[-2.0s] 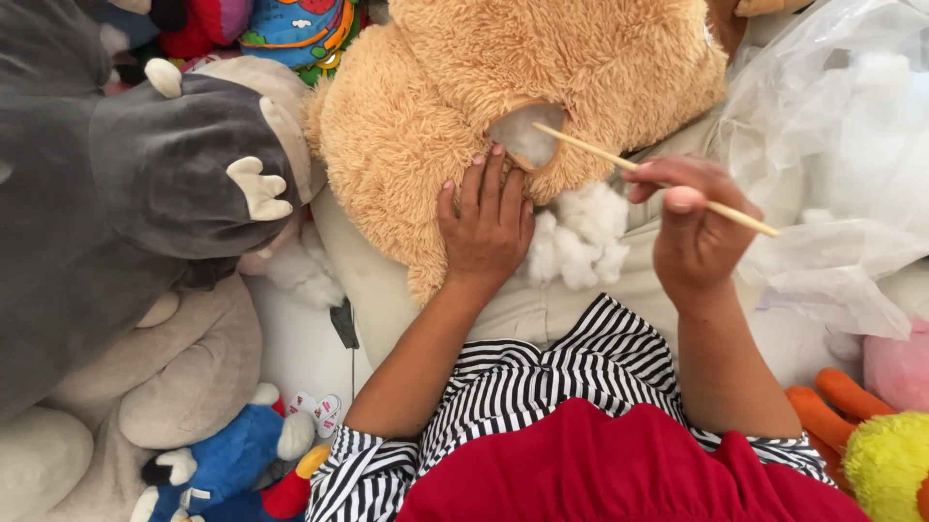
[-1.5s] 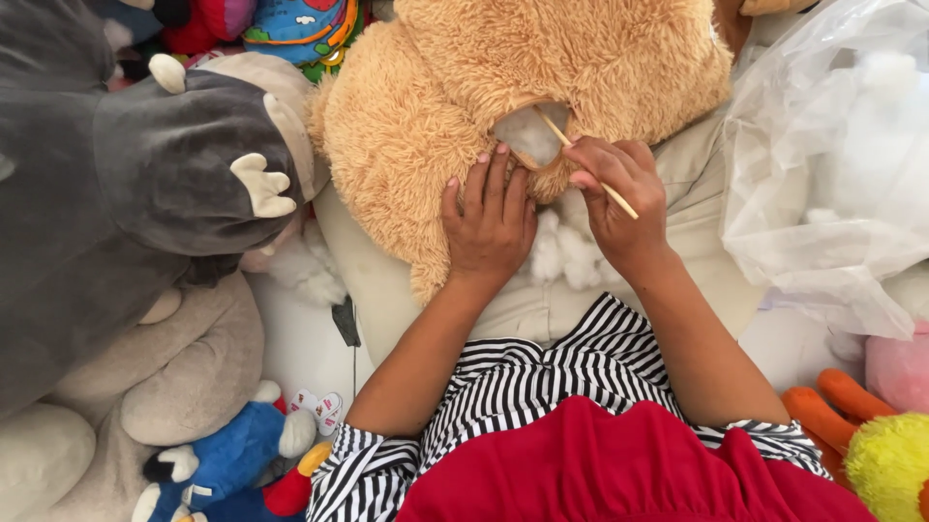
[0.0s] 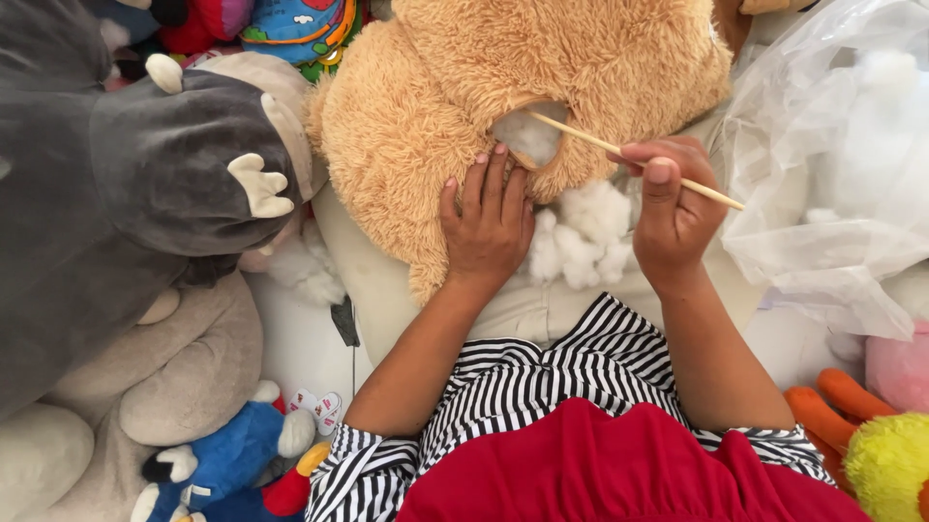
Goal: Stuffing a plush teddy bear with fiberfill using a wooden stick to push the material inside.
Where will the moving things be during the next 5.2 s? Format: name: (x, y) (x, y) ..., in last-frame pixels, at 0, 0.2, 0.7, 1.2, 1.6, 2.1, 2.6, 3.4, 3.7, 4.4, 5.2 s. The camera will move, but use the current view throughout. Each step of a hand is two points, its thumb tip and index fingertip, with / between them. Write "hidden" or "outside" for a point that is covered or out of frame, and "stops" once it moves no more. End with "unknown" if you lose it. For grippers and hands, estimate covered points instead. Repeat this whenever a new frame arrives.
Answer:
thin wooden stick: (633, 158) (623, 164) (623, 169) (613, 161) (676, 164) (694, 236) (640, 237) (617, 244) (634, 242) (614, 169) (645, 172)
small white fiberfill tuft: hidden hidden hidden hidden hidden hidden hidden (569, 246) (566, 243) (559, 149) hidden
left hand: (529, 200)/(522, 168) (531, 202)/(524, 167) (530, 199)/(523, 167) (531, 201)/(523, 167) (532, 204)/(525, 175) (557, 226)/(532, 216) (563, 241)/(563, 229) (572, 253)/(564, 235) (572, 258)/(561, 235) (562, 245)/(550, 229) (511, 201)/(498, 165)
right hand: (660, 163)/(626, 152) (651, 172)/(615, 159) (647, 188)/(618, 162) (630, 174)/(604, 155) (729, 171)/(697, 183) (640, 206)/(650, 208) (601, 238)/(604, 224) (580, 239)/(579, 210) (585, 238)/(583, 229) (561, 146)/(561, 92) (660, 166)/(626, 172)

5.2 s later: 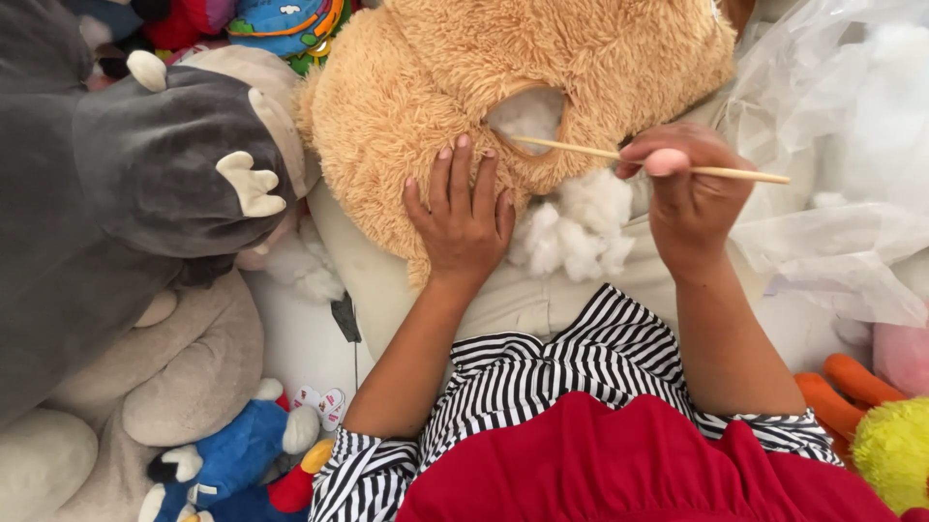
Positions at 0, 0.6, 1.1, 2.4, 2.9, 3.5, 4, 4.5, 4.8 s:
thin wooden stick: (644, 160) (636, 129) (652, 151) (657, 143) (626, 125) (607, 140) (628, 145) (592, 194) (576, 215)
left hand: (507, 192)/(493, 156) (506, 193)/(492, 156) (507, 193)/(492, 156) (509, 195)/(493, 155) (509, 195)/(494, 154) (509, 196)/(494, 155) (508, 195)/(494, 157) (554, 231)/(539, 206) (553, 232)/(539, 220)
right hand: (660, 153)/(625, 160) (646, 109)/(616, 119) (668, 137)/(637, 145) (674, 131)/(635, 139) (626, 107)/(604, 123) (602, 126)/(590, 139) (634, 146)/(602, 138) (716, 149)/(714, 161) (549, 229)/(552, 196)

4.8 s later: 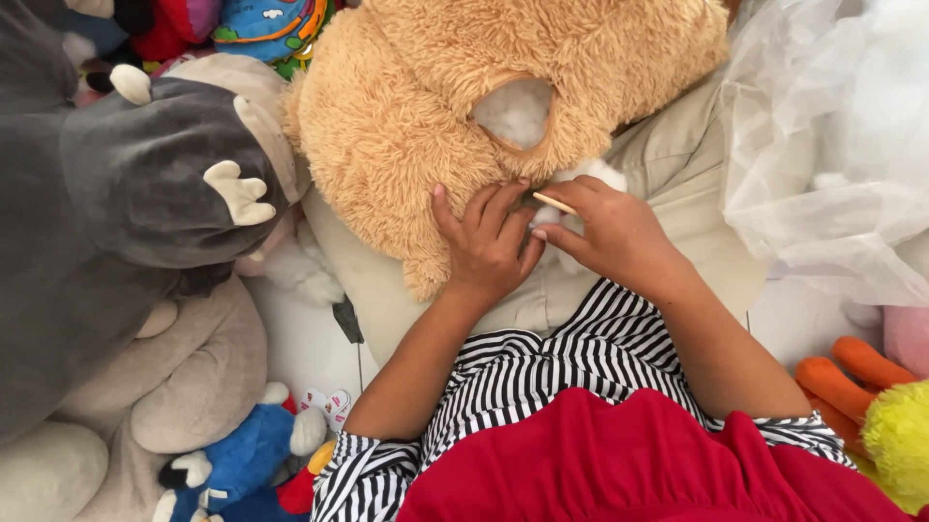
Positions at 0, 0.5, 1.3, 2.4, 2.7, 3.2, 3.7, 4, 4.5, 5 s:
thin wooden stick: (566, 209) (576, 206) (579, 198) (584, 196) (574, 200) (646, 154) (698, 159) (748, 163) (606, 143) (571, 145)
small white fiberfill tuft: hidden (543, 218) (544, 213) (542, 210) (545, 209) (591, 158) hidden hidden hidden hidden
right hand: (540, 223)/(541, 190) (549, 224)/(544, 203) (557, 209)/(560, 203) (558, 202)/(560, 202) (551, 207)/(556, 207) (603, 156)/(610, 153) (629, 86)/(601, 82) (799, 134)/(703, 160) (607, 137)/(582, 147) (555, 137)/(544, 138)

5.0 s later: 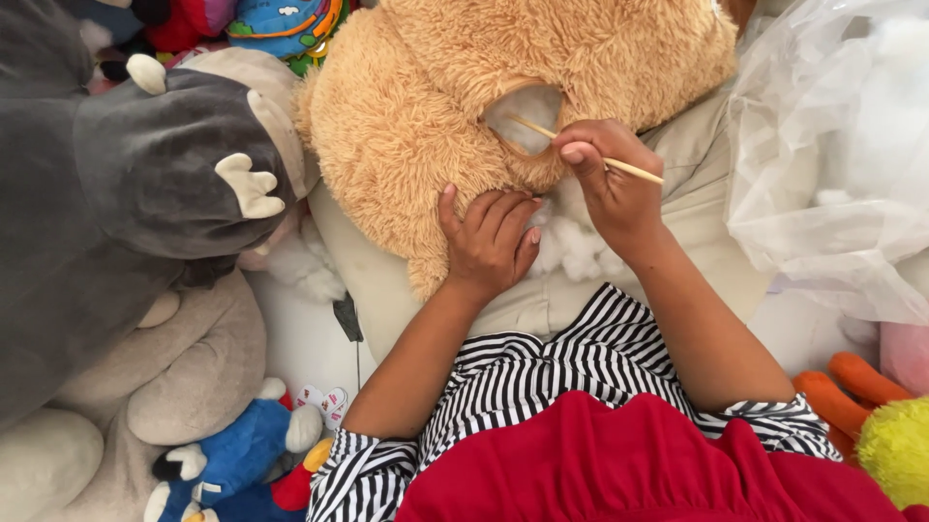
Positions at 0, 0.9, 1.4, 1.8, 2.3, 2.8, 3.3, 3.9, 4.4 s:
thin wooden stick: (584, 149) (589, 175) (591, 173) (599, 172) (556, 168) (624, 167) (585, 157) (572, 153) (570, 154)
left hand: (540, 235)/(538, 202) (540, 233)/(539, 204) (504, 189)/(494, 164) (469, 143)/(460, 152) (480, 170)/(460, 179) (477, 171)/(461, 173) (476, 129)/(479, 124) (476, 136)/(474, 127) (482, 139)/(475, 128)
right hand: (568, 141)/(557, 142) (583, 171)/(564, 173) (598, 166)/(574, 174) (609, 165)/(583, 171) (544, 158)/(527, 155) (620, 152)/(595, 163) (578, 159)/(564, 154) (569, 153)/(553, 148) (566, 148)/(548, 146)

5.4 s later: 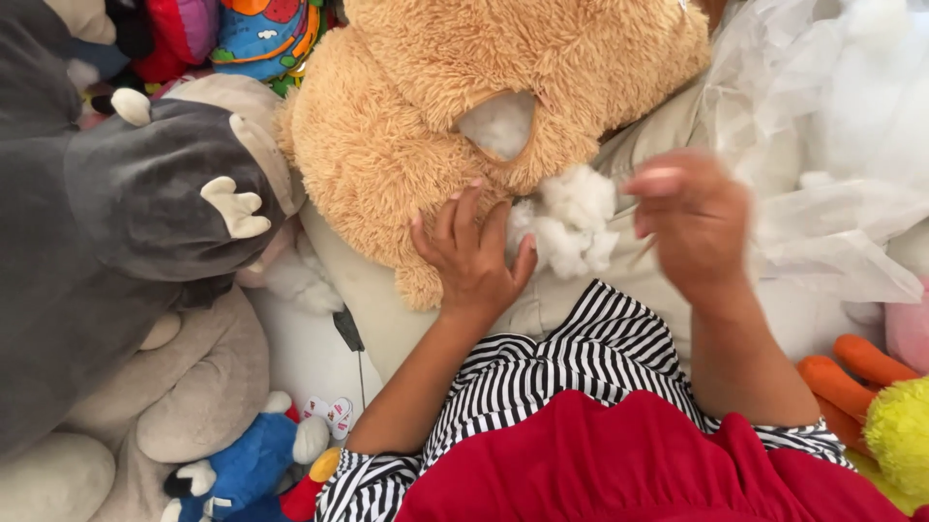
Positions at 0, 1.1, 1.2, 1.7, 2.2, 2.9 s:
thin wooden stick: (646, 249) (582, 222) (594, 230) (612, 168) (660, 185) (585, 156)
left hand: (532, 236)/(504, 208) (525, 222)/(520, 221) (520, 220)/(516, 221) (524, 232)/(518, 211) stops
right hand: (658, 180)/(638, 205) (530, 214)/(530, 204) (537, 209)/(537, 200) (589, 124)/(559, 129) (674, 187)/(629, 176) (589, 153)/(567, 151)

